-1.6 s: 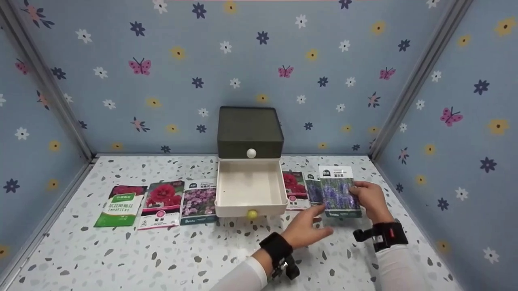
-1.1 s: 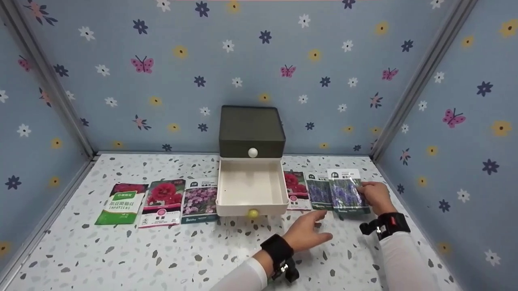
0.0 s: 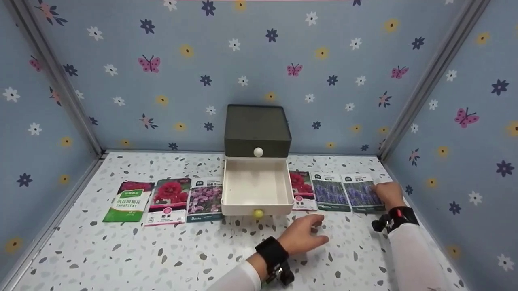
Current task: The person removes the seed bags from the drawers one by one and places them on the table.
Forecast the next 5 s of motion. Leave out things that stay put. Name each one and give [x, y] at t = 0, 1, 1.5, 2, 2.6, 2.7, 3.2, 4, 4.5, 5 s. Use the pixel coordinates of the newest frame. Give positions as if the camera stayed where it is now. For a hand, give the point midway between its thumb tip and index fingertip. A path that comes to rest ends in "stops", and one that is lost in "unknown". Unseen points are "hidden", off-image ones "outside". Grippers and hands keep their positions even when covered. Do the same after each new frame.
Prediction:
white drawer with yellow knob: [257, 188] [257, 188] [257, 188] [257, 188] [257, 188] [257, 188] [256, 188] [257, 186] [257, 179] [256, 172]
left hand: [321, 224] [312, 212] [268, 170] [237, 146] [232, 142] [232, 142] [231, 139] stops
right hand: [369, 184] [343, 171] [307, 173] [282, 183] [264, 201] [261, 203] [251, 212] [251, 207] [250, 193] [250, 178]

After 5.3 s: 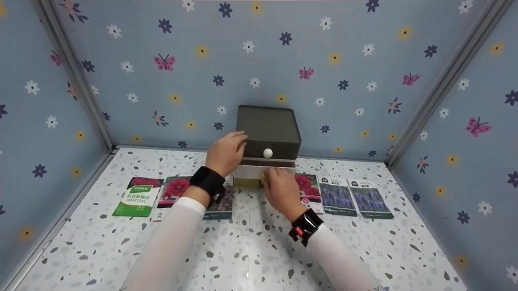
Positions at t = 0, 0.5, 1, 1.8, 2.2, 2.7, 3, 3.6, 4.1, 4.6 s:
yellow-green drawer: [258, 184] [258, 184] [258, 184] [258, 184] [262, 179] [262, 180] [261, 181] [262, 186] [262, 190] [262, 194]
right hand: [259, 173] [258, 171] [260, 169] [259, 176] [257, 183] [255, 182] [256, 184] [256, 192] [257, 197] [256, 205]

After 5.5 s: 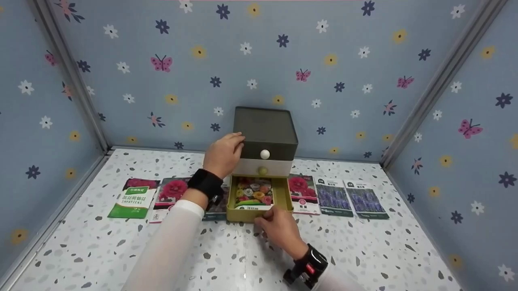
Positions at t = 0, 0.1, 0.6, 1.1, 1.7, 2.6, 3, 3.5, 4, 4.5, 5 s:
left hand: [239, 137] [239, 137] [239, 137] [239, 137] [239, 137] [226, 146] [239, 175] [246, 197] stops
right hand: [254, 216] [254, 217] [254, 221] [254, 222] [254, 223] [266, 202] [269, 194] [266, 197] [264, 201] stops

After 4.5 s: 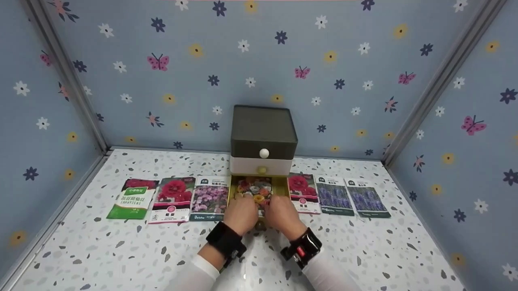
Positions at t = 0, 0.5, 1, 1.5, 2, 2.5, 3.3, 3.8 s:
multicolored flower seed packet: [256, 195] [256, 195] [258, 195] [259, 195] [257, 197] [253, 201] [236, 210] [223, 219]
left hand: [244, 199] [246, 199] [249, 201] [247, 197] [241, 189] [236, 192] [215, 198] [202, 208]
right hand: [263, 203] [263, 203] [261, 202] [262, 200] [263, 192] [264, 196] [248, 204] [235, 212]

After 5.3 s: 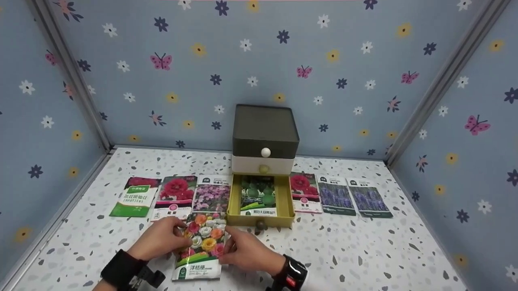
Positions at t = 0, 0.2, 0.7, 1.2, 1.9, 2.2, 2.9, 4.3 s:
left hand: [186, 231] [186, 233] [185, 238] [184, 239] [185, 231] [189, 220] [228, 196] [245, 204]
right hand: [215, 240] [214, 243] [214, 253] [215, 254] [225, 241] [239, 216] [265, 191] [266, 194]

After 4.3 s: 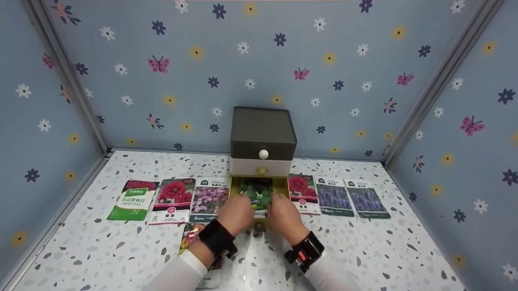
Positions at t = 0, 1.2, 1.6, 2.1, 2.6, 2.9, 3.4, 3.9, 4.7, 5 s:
dark green leafy seed packet: [257, 197] [257, 197] [257, 197] [257, 197] [257, 198] [258, 198] [255, 199] [247, 205] [233, 223] [227, 231]
left hand: [243, 206] [246, 207] [246, 207] [245, 207] [240, 204] [241, 201] [236, 196] [228, 203] [209, 209] [203, 216]
right hand: [265, 196] [262, 201] [261, 202] [263, 196] [262, 195] [262, 196] [260, 202] [256, 206] [244, 221] [238, 229]

